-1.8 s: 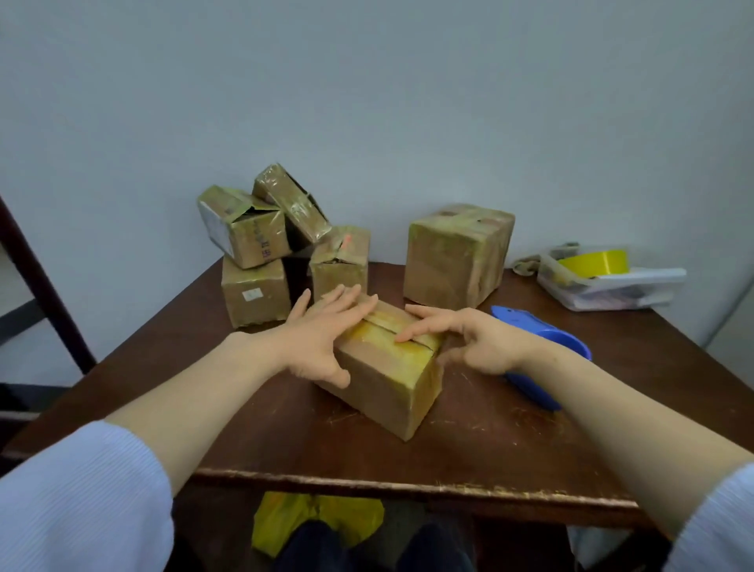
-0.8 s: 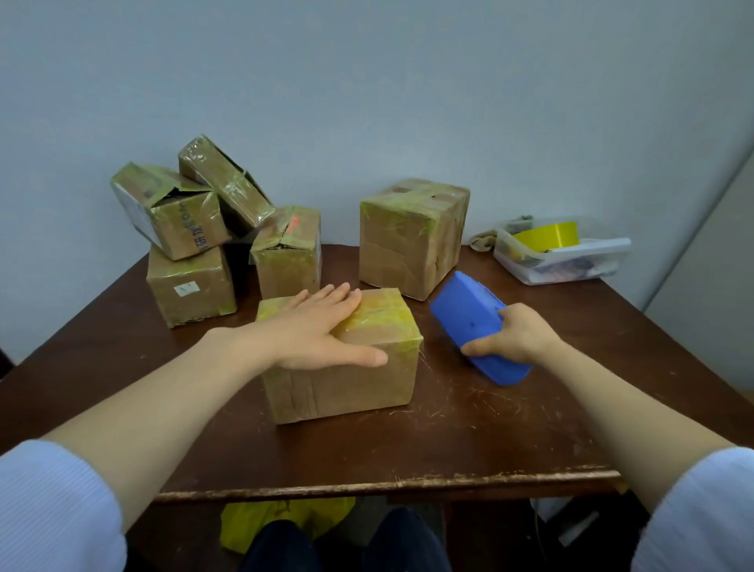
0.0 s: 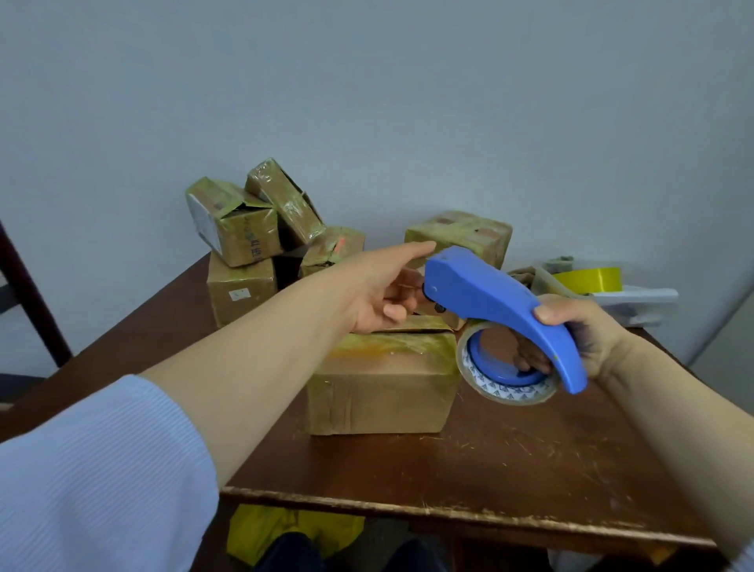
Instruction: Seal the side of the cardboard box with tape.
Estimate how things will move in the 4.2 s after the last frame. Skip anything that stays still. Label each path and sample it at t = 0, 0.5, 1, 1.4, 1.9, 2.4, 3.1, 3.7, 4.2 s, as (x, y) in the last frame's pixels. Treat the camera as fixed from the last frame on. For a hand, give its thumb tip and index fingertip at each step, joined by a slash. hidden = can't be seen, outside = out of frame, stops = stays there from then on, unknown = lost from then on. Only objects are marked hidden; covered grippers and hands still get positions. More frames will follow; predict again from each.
blue tape dispenser: (504, 321) (447, 298) (412, 299) (437, 300) (424, 315) (417, 315) (408, 312) (433, 311) (512, 351)
left hand: (438, 254)/(426, 277) (353, 279)/(357, 272) (319, 292)/(321, 296) (268, 309)/(274, 323) (274, 348)/(278, 367) (300, 350)/(265, 348) (365, 380)/(354, 291) (358, 386)/(357, 295) (356, 385)/(356, 295)
right hand: (556, 332)/(511, 330) (505, 304)/(461, 309) (453, 309)/(422, 309) (463, 301)/(444, 304) (448, 315)/(445, 320) (432, 311)/(437, 316) (431, 343)/(379, 280) (458, 311)/(402, 271) (548, 385)/(496, 313)

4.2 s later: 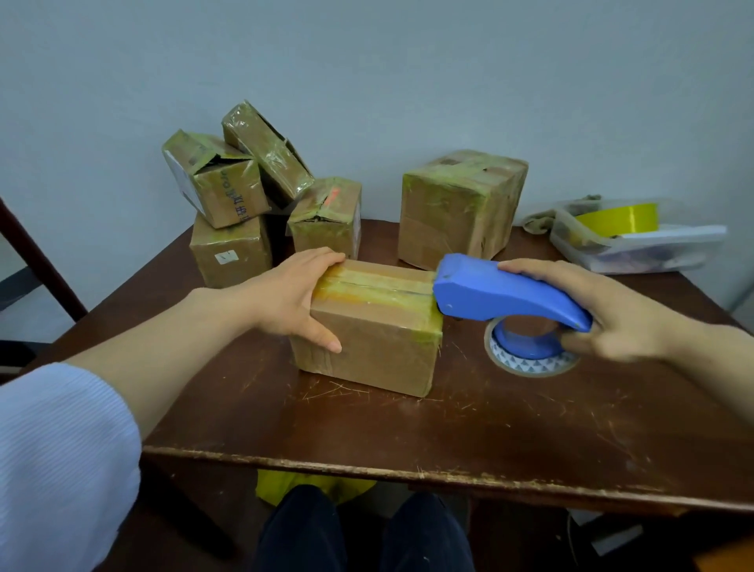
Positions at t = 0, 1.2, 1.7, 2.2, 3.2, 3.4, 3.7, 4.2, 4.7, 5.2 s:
blue tape dispenser: (512, 307) (528, 329) (528, 312) (528, 295) (540, 325) (528, 319) (521, 323) (537, 291) (534, 309) (534, 309)
left hand: (344, 348)/(344, 251) (415, 362)/(433, 260) (452, 359)/(444, 267) (456, 318)/(448, 266) (461, 332)/(448, 274) (469, 305)/(450, 276) (469, 320)/(442, 274) (457, 306)/(431, 273) (394, 236)/(396, 207) (348, 269)/(312, 296)
right hand: (559, 343)/(499, 262) (575, 353)/(502, 287) unknown

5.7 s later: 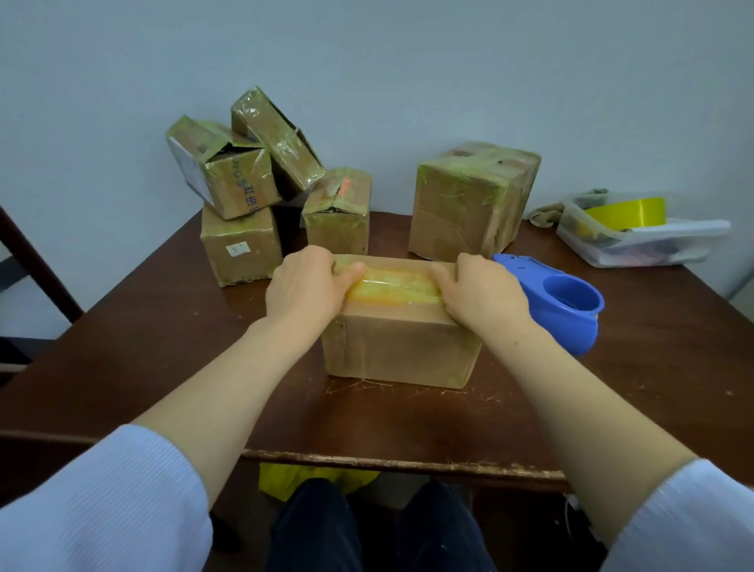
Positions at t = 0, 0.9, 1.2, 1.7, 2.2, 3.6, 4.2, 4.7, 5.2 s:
small taped cardboard box: (398, 321) (412, 312) (409, 310) (411, 304) (413, 305) (423, 313) (448, 321) stops
blue tape dispenser: (551, 302) (551, 302) (551, 302) (551, 302) (551, 302) (539, 297) (624, 271) (630, 268) (622, 269)
left hand: (366, 257)/(334, 282) (402, 329)/(381, 246) (384, 316)/(335, 246) (370, 310)/(336, 258) (382, 290)/(314, 228) (433, 331)/(448, 249) (614, 347)/(581, 238) (521, 174)/(533, 230) (525, 215)/(527, 224)
right hand: (438, 260)/(456, 278) (431, 322)/(476, 250) (436, 314)/(466, 250) (431, 305)/(456, 243) (431, 312)/(476, 251) (521, 319)/(557, 309) (720, 265)/(605, 269) (723, 284)/(616, 272) (731, 334)/(618, 297)

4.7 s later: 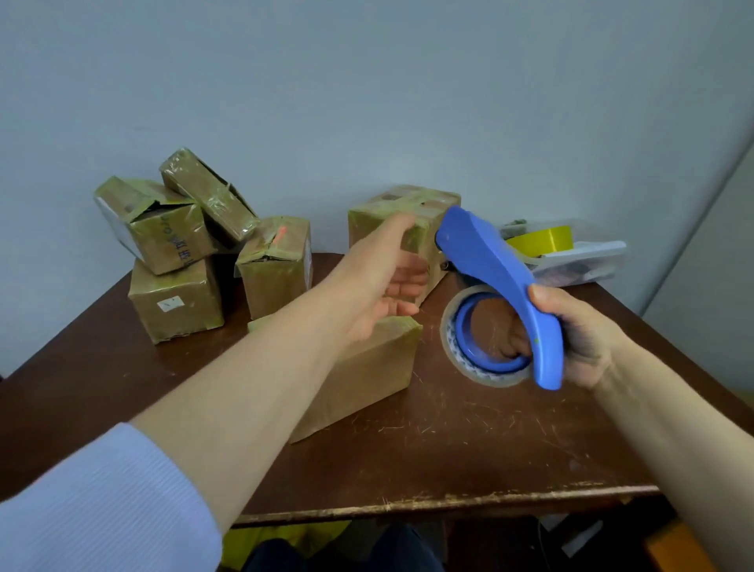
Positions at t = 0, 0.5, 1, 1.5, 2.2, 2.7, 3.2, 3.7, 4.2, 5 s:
blue tape dispenser: (501, 301) (486, 304) (511, 300) (501, 292) (517, 294) (485, 301) (479, 303) (463, 306) (485, 305) (484, 345)
left hand: (413, 223)/(433, 269) (424, 257)/(424, 265) (456, 265)/(454, 257) (450, 237)/(457, 242) (451, 254)/(462, 251) (446, 280)/(463, 254) (448, 263)/(460, 256) (430, 223)/(438, 246) (412, 263)/(425, 249) (384, 232)/(375, 235)
right hand: (555, 313)/(503, 302) (558, 356)/(496, 326) (525, 279)/(495, 303) (501, 276)/(458, 299) (583, 389)/(529, 325) (491, 357)/(493, 331) (481, 342)/(493, 325) (459, 376)/(479, 341) (538, 365)/(481, 321) (532, 381)/(491, 369)

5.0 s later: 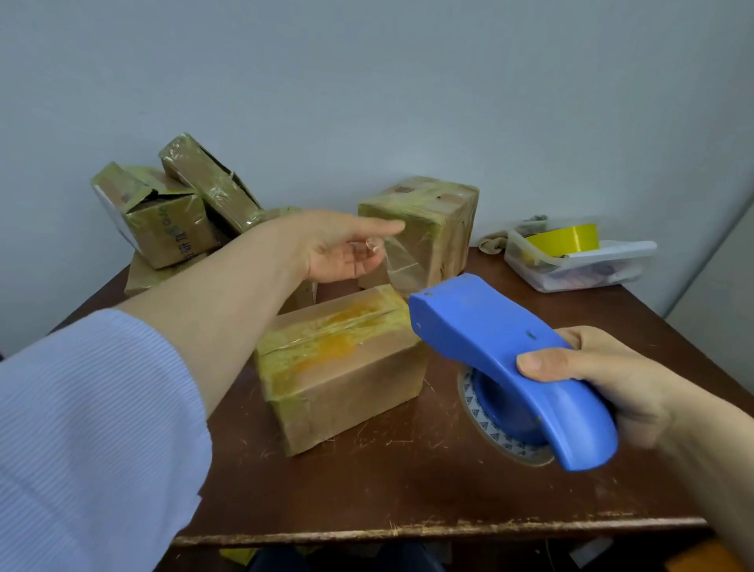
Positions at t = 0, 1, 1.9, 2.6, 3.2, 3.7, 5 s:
blue tape dispenser: (512, 368) (478, 350) (471, 370) (464, 358) (498, 432) (473, 414) (469, 332)
left hand: (398, 230)/(388, 233) (386, 276)/(377, 264) (411, 358)/(397, 269) (409, 358)/(398, 273) (406, 350)/(391, 267) (424, 327)/(389, 274) (442, 346)/(374, 278)
right hand: (581, 429)/(521, 396) (521, 396)/(477, 383) (484, 379)/(467, 328) (476, 400)/(476, 295) (517, 503)/(499, 361) (466, 453)/(450, 338) (444, 359)/(458, 301)

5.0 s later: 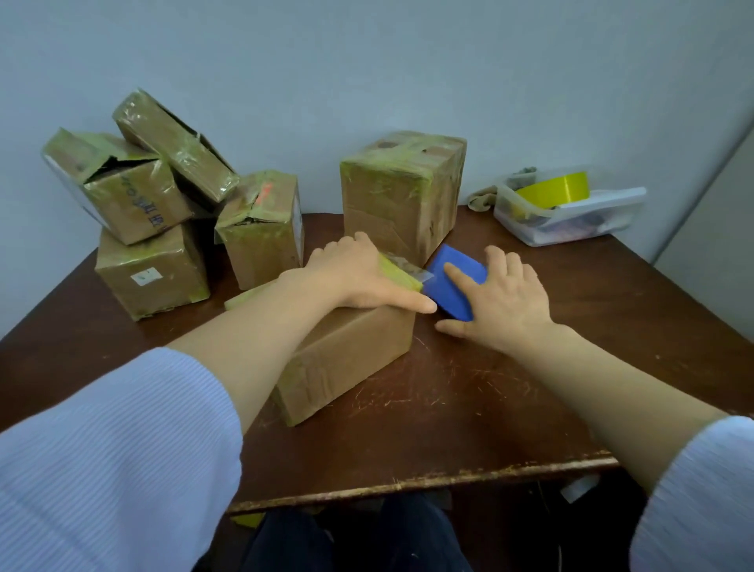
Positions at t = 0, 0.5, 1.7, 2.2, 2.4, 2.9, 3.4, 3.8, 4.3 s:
small taped cardboard box: (332, 340) (310, 360) (316, 332) (267, 311) (258, 325) (273, 322) (278, 317) (283, 316) (290, 310)
blue tape dispenser: (463, 287) (486, 316) stops
left hand: (437, 303)/(362, 238) (344, 253)/(299, 281) (306, 232)/(303, 253) (285, 296)/(251, 263) (281, 291)/(258, 274) (300, 287)/(283, 284) (313, 259)/(270, 253) (293, 251)/(275, 272) (274, 230)/(268, 264)
right hand: (438, 316)/(451, 257) (381, 255)/(392, 292) (350, 233)/(390, 223) (320, 279)/(350, 245) (326, 273)/(349, 268) (341, 269)/(360, 288) (330, 249)/(357, 234) (306, 261)/(359, 244) (311, 257)/(353, 240)

